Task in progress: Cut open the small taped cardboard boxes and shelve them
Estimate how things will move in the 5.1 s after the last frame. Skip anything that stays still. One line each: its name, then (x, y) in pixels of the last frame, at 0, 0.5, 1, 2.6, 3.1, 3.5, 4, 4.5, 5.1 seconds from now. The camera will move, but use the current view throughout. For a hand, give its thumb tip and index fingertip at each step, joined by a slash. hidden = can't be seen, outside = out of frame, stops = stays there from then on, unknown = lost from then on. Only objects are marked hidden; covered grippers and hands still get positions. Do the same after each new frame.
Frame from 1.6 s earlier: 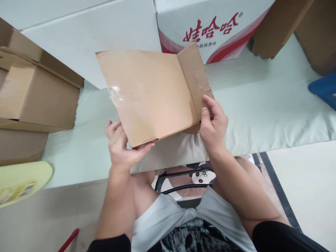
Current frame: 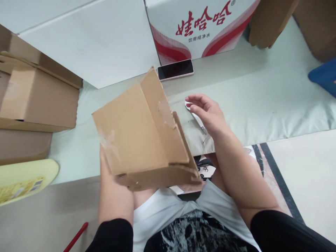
flattened brown cardboard box with tape remnants: hidden (158, 144) (146, 111) (271, 18) stops
small brown cardboard box with open flaps: (39, 97) (39, 97) (39, 97) (39, 97) (39, 97) (39, 97) (49, 99) (128, 105) (150, 121)
right hand: (188, 106)/(187, 99) (176, 121)/(173, 110) (197, 105)/(181, 105) unknown

